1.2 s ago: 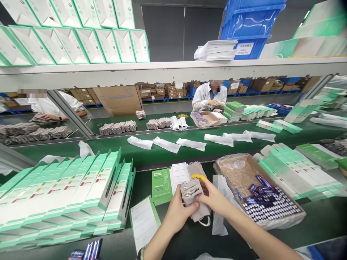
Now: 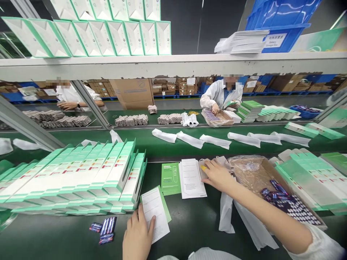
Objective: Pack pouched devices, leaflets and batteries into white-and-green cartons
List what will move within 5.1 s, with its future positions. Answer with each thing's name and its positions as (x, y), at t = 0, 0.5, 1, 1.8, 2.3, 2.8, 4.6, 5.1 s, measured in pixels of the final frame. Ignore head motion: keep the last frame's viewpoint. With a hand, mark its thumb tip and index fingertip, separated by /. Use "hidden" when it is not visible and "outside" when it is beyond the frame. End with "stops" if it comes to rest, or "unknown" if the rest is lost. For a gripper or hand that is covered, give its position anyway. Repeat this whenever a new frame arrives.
white and green leaflet pair: (156, 213) (157, 221) (165, 238) (166, 253) (171, 236) (175, 218) (182, 219) (176, 216)
grey drawstring pouch: (204, 169) (207, 171) (209, 166) (180, 228) (169, 201) (172, 191) (184, 217) (180, 216)
device in white sleeve: (226, 212) (226, 212) (226, 212) (226, 212) (226, 212) (226, 212) (223, 207) (221, 208)
left hand: (151, 215)/(142, 205) (148, 223)/(145, 204) (157, 225)/(159, 201) (167, 233)/(170, 230) (175, 212)/(171, 198) (176, 199)/(175, 193) (184, 212)/(184, 204) (182, 218)/(184, 206)
right hand: (205, 176)/(202, 169) (213, 172)/(208, 168) (217, 170)/(211, 167) (189, 223)/(182, 219) (181, 212)/(171, 202) (188, 200)/(177, 191) (223, 204)/(224, 203) unknown

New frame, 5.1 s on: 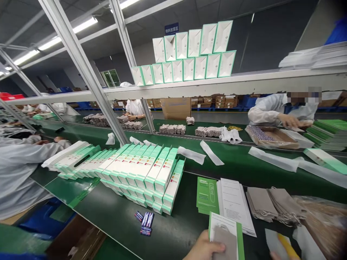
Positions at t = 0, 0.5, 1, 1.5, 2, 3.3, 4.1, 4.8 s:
white and green leaflet pair: (226, 240) (244, 259) outside outside (225, 223) (237, 222) (234, 231) outside
grey drawstring pouch: (225, 243) (242, 259) outside outside (225, 220) hidden hidden hidden
device in white sleeve: outside outside (263, 224) (251, 233) (278, 226) (245, 235) (244, 246) (257, 253)
white-and-green carton: hidden hidden hidden hidden hidden (168, 167) (180, 163) (217, 227)

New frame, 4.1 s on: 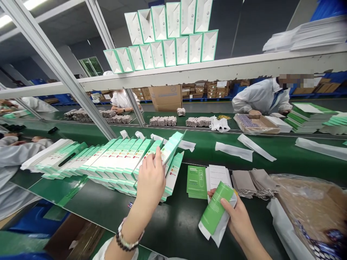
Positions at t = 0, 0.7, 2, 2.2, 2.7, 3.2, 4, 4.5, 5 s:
white and green leaflet pair: (216, 209) (226, 232) (221, 196) (222, 214) (223, 220) (213, 223) hidden hidden hidden
device in white sleeve: (224, 220) (234, 225) (226, 189) (226, 208) (229, 217) (215, 223) hidden hidden hidden
white-and-green carton: (165, 153) (201, 208) (215, 229) (217, 218) (221, 220) (214, 222) (220, 217) (221, 213) (226, 218)
left hand: (163, 165)/(161, 150) (209, 225)/(203, 193) (227, 227)/(219, 195) (232, 232)/(223, 203) (231, 233)/(224, 206) (222, 235)/(214, 212) (230, 230)/(221, 207) (217, 213)/(220, 201) (221, 233)/(224, 229)
right hand: (221, 194)/(219, 185) (228, 226)/(224, 206) (221, 205)/(220, 178) (224, 224)/(220, 191) (226, 229)/(217, 211) (309, 211)/(301, 202) (226, 226)/(230, 214) (224, 213)/(221, 197) (231, 229)/(223, 212)

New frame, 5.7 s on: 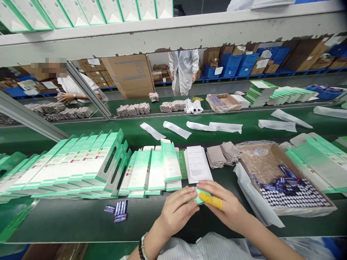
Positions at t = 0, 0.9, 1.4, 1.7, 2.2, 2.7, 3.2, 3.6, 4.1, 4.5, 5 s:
white-and-green carton: (202, 196) (169, 119) (158, 121) (147, 123) stops
white-and-green carton: (171, 162) (171, 162) (171, 162) (171, 163) (170, 164) (165, 165) (153, 168) (125, 170) (120, 169) stops
white-and-green carton: (173, 186) (173, 186) (173, 186) (173, 186) (173, 186) (173, 186) (173, 186) (173, 186) (171, 170) (173, 167) (141, 168)
group of white-and-green cartons: (147, 170) (147, 170) (146, 170) (146, 171) (146, 173) (143, 170) (134, 172) (144, 167) (140, 187) stops
left hand: (197, 208)/(199, 206) (153, 206)/(158, 205) (143, 186)/(138, 174) (137, 185)/(134, 173) (136, 187)/(132, 177) (159, 194)/(156, 179) (155, 192)/(144, 177) (131, 190)/(121, 182) (131, 195)/(132, 189) (152, 213)/(160, 211) (153, 224)/(160, 226)
right hand: (208, 203)/(199, 196) (187, 127)/(190, 124) unknown

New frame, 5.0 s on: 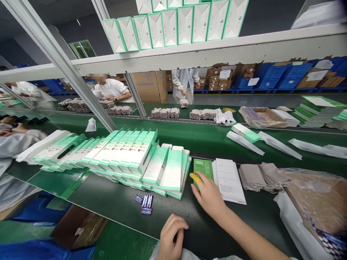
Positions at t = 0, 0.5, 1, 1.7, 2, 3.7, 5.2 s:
green leaflet: (203, 170) (201, 181) (209, 221) (222, 219) (235, 215) (231, 198) (228, 221)
white leaflet: (230, 181) (230, 181) (228, 179) (226, 199) (233, 218) (229, 203) (223, 225)
grey drawstring pouch: hidden hidden (254, 173) (254, 173) (254, 173) (230, 194) (227, 217)
left hand: (182, 226)/(190, 231) (191, 198)/(201, 201) (205, 216)/(203, 208) (212, 194)/(219, 199) (230, 208)/(226, 198) (227, 189)/(227, 187) (232, 217)/(231, 207)
right hand: (192, 185)/(190, 176) (204, 198)/(201, 197) (238, 197)/(233, 191) (241, 223)/(238, 223) (236, 204)/(230, 191) (240, 207)/(230, 195) (225, 192)/(215, 187)

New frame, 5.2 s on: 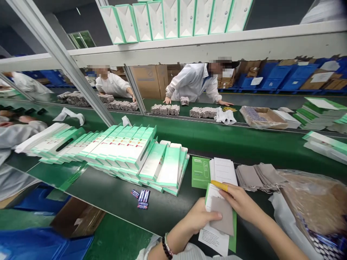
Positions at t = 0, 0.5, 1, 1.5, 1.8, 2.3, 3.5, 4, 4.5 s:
green leaflet: (222, 219) (220, 220) (221, 226) (221, 230) (251, 256) outside outside outside outside
white leaflet: (217, 222) (215, 224) (216, 231) (216, 234) (246, 259) outside outside outside outside
grey drawstring pouch: (222, 215) (222, 220) (227, 230) (227, 235) outside outside hidden hidden hidden
device in white sleeve: (286, 224) (286, 224) (316, 254) outside (307, 253) (271, 255) outside outside outside
left hand: (226, 216)/(225, 205) (223, 218)/(221, 206) (224, 225)/(216, 215) (222, 229)/(216, 219) outside/(254, 246) outside outside outside outside
right hand: (221, 191)/(211, 185) (221, 195)/(214, 188) (283, 211)/(289, 209) (268, 234)/(264, 228) (288, 215)/(287, 225) (264, 225)/(261, 225) outside outside outside

